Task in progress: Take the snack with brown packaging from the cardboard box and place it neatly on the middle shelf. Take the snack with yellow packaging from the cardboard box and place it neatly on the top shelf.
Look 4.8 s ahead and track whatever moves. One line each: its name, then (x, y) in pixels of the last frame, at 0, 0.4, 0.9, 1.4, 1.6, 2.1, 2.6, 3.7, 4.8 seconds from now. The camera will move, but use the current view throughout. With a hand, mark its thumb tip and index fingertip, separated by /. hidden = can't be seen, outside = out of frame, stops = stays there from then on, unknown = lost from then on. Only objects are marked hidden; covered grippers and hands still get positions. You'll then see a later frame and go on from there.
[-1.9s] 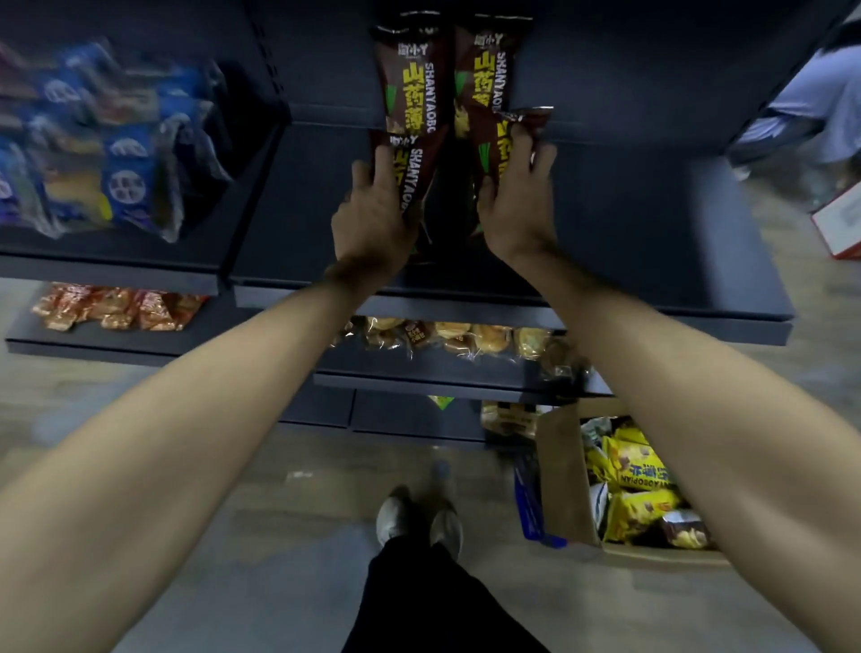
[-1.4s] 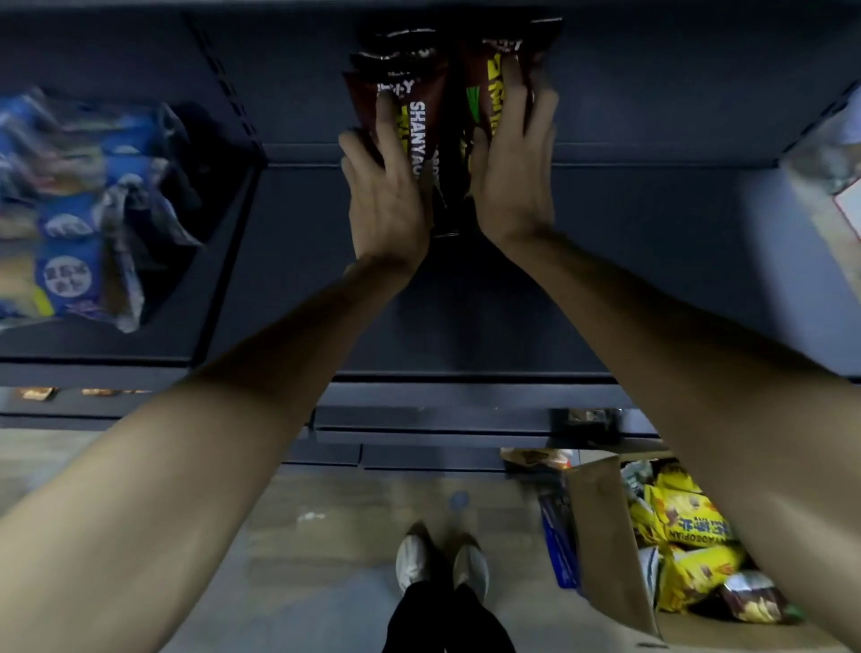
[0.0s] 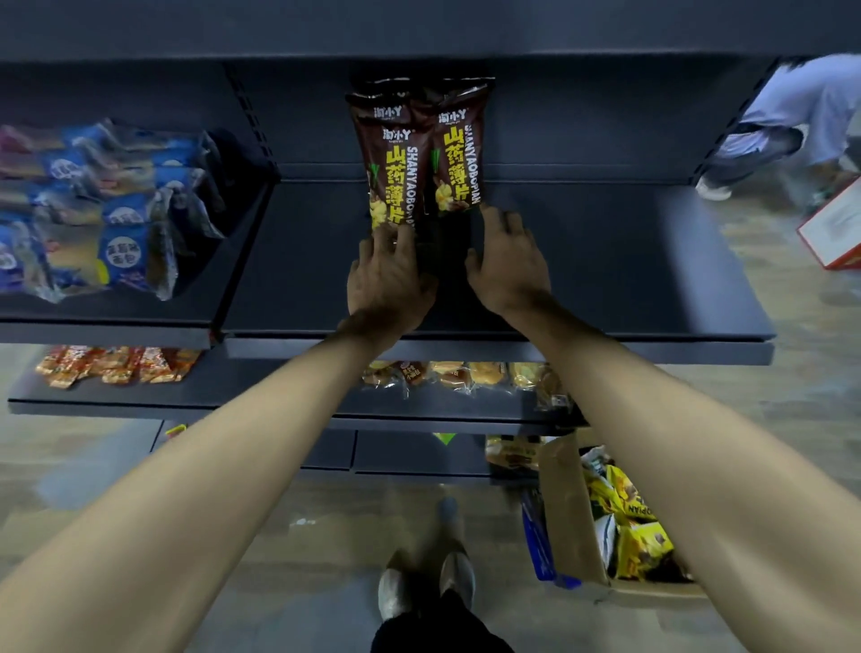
yellow snack bag: hidden hidden hidden (653, 495) (653, 495) (653, 495) (653, 495) (643, 492) (596, 479)
yellow snack bag: hidden hidden hidden (653, 545) (653, 545) (653, 545) (653, 545) (659, 539) (643, 485)
left hand: (429, 271)/(404, 225) (450, 317)/(432, 271) (622, 509)/(610, 469) (732, 559)/(708, 532) (739, 535)/(719, 517) (682, 511)/(667, 489) (641, 485)/(637, 463) (646, 483)/(637, 453) (642, 485)/(612, 460)
right hand: (473, 250)/(485, 204) (524, 303)/(536, 264) (754, 573)/(775, 534) outside outside (812, 512)/(817, 512) (737, 486)/(769, 476) (710, 532)/(704, 524) (651, 471)/(676, 491)

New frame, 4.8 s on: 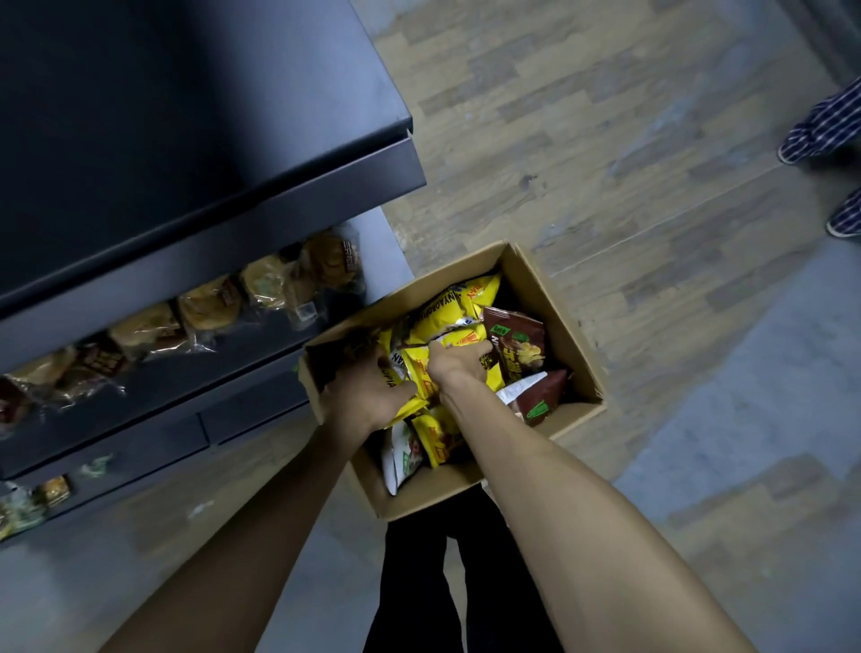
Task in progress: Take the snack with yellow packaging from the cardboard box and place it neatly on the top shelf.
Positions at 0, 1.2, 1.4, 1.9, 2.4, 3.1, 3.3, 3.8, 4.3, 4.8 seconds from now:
yellow snack bag: (401, 373) (410, 369) (414, 359) (374, 386) (49, 578) hidden hidden hidden hidden hidden
yellow snack bag: (453, 354) (495, 345) (495, 349) (460, 354) (181, 524) hidden hidden hidden hidden hidden
left hand: (419, 381)/(388, 360) (423, 379)/(386, 343) (426, 369)/(384, 341) (387, 398)/(321, 356) outside unknown
right hand: (443, 345)/(481, 350) (473, 373)/(513, 314) (476, 369)/(512, 314) (443, 386)/(468, 315) (137, 625)/(153, 514) unknown

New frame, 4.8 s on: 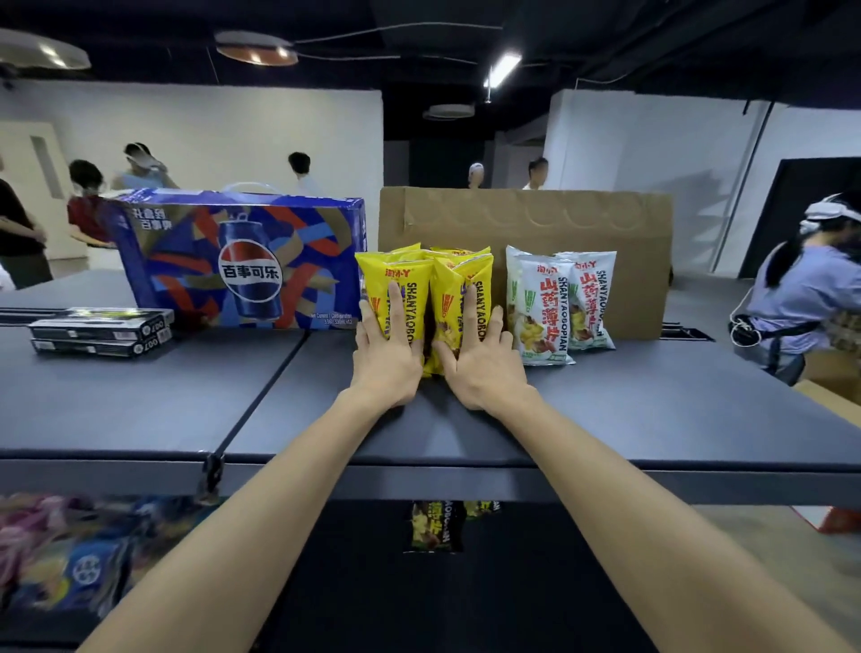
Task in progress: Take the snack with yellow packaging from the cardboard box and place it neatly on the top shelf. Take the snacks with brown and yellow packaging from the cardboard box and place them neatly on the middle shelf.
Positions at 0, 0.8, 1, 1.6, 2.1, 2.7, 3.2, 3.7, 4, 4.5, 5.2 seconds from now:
left hand: (421, 334)/(390, 282) (416, 384)/(409, 347) (457, 395)/(450, 364) outside outside outside outside outside outside outside outside
right hand: (436, 338)/(473, 285) (487, 390)/(499, 369) (548, 400)/(552, 385) outside outside outside outside outside outside outside outside

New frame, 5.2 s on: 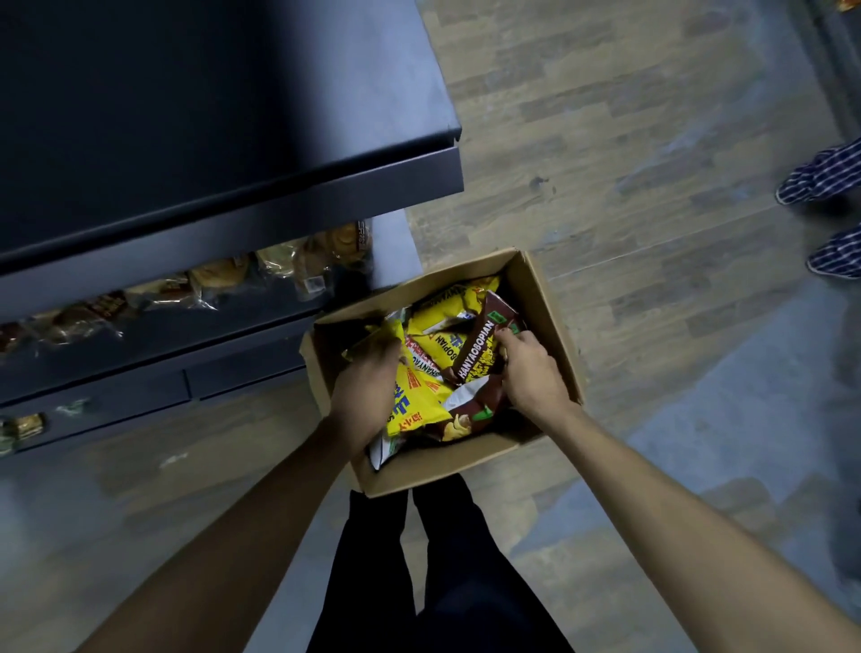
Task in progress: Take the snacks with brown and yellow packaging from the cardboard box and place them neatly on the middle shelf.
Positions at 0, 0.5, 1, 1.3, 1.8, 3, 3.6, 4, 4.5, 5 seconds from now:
yellow snack bag: (410, 390) (417, 383) (413, 381) (410, 377) (406, 376) (417, 372) (420, 371) (412, 379) (245, 481) hidden
brown snack bag: (486, 345) (467, 354) (459, 327) (459, 344) (454, 340) (483, 324) (475, 321) (478, 334) (380, 387) hidden
left hand: (373, 388)/(390, 362) (439, 410)/(410, 344) (418, 392)/(398, 323) (432, 391)/(396, 328) (414, 375)/(361, 344) (413, 387)/(422, 357) (420, 343)/(368, 330) (421, 362)/(387, 323) (291, 451)/(234, 387) unknown
right hand: (508, 363)/(498, 334) (502, 369)/(475, 339) (464, 348)/(487, 316) (442, 358)/(477, 311) (453, 383)/(463, 316) (473, 350)/(484, 300) (454, 348)/(478, 295) (465, 363)/(478, 305) (360, 436)/(373, 352) unknown

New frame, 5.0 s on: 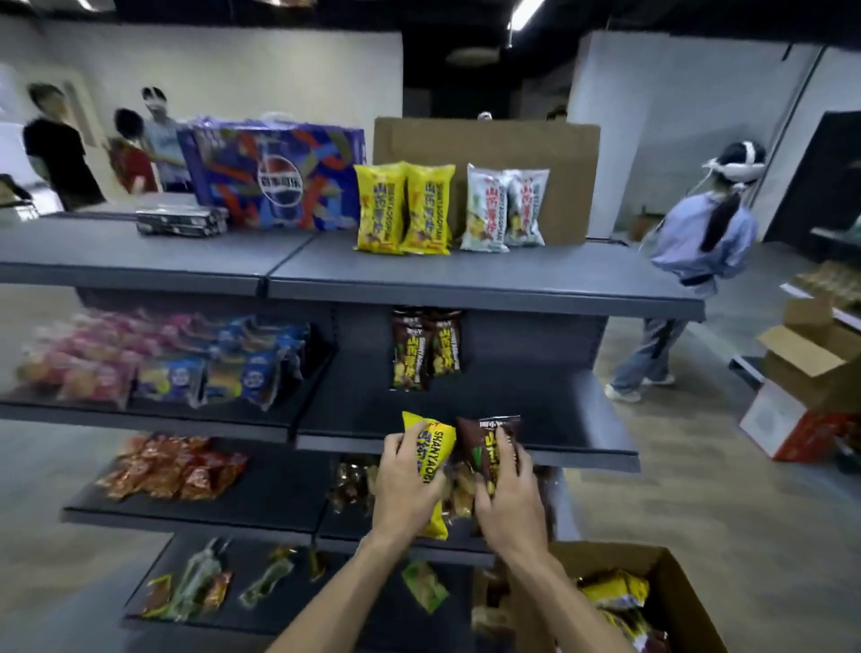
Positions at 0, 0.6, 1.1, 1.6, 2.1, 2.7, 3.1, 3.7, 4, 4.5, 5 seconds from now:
yellow snack bag: (428, 469) (392, 267) (372, 215) stops
brown snack bag: (490, 458) (469, 277) (453, 221) (456, 228) (458, 232) (464, 258) (448, 276) (456, 332) (478, 390) (466, 379) (454, 355)
left hand: (445, 463)/(429, 422) (408, 265)/(390, 221) (385, 211)/(368, 175) (396, 213)/(370, 168) (396, 221)/(357, 173) (397, 223)/(362, 174) (390, 233)/(374, 188) (398, 275)/(395, 254) (412, 366)/(417, 353) (397, 400)/(396, 383) (405, 395)/(408, 369)
right hand: (476, 474)/(501, 428) (452, 285)/(478, 239) (441, 223)/(461, 180) (441, 226)/(460, 188) (440, 232)/(461, 194) (445, 258)/(467, 219) (430, 280)/(452, 240) (440, 339)/(463, 298) (465, 397)/(486, 357) (456, 378)/(471, 354) (443, 356)/(456, 334)

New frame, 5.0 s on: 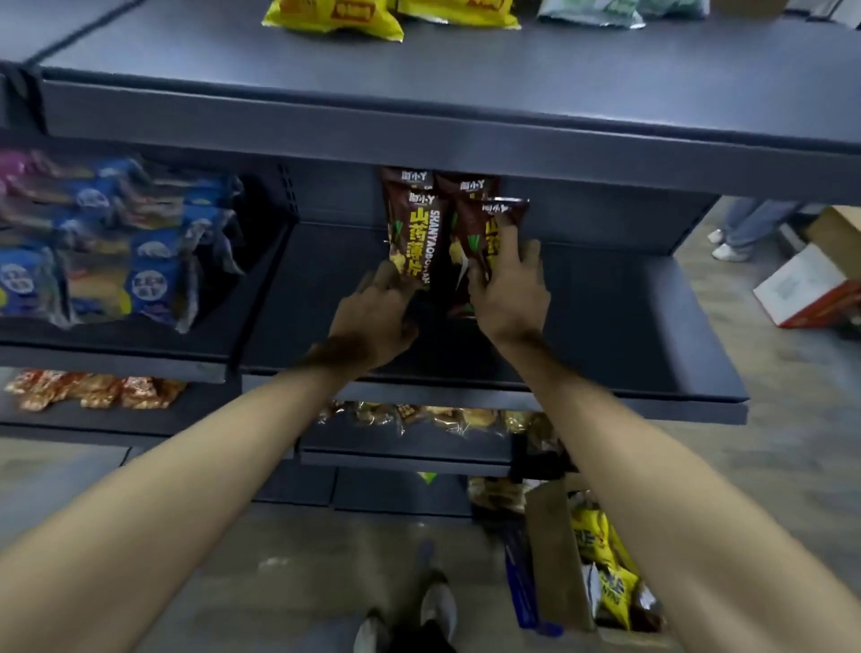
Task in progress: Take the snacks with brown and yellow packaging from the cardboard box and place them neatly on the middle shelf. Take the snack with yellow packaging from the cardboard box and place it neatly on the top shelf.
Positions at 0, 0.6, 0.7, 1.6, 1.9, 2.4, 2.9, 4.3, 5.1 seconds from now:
brown snack bag: (490, 250) (473, 227) (472, 229) (468, 241) (469, 242) (469, 242) hidden hidden hidden
brown snack bag: hidden hidden hidden (660, 596) (660, 596) (660, 596) (660, 596) (630, 552) (660, 551)
yellow snack bag: hidden hidden hidden hidden hidden (589, 540) (589, 540) (589, 529) (622, 519)
left hand: (412, 323)/(415, 278) (433, 284)/(426, 212) (432, 281)/(426, 211) (415, 287)/(407, 218) (418, 313)/(419, 271) (662, 463)/(640, 438) (689, 558)/(667, 541) (580, 550)/(590, 516) (631, 531)/(618, 501)
right hand: (476, 259)/(501, 218) (448, 240)/(478, 207) (445, 243)/(478, 209) (460, 280)/(489, 221) (493, 315)/(506, 283) (745, 527)/(754, 517) (773, 591)/(773, 579) (632, 554)/(661, 539) (662, 551)/(692, 539)

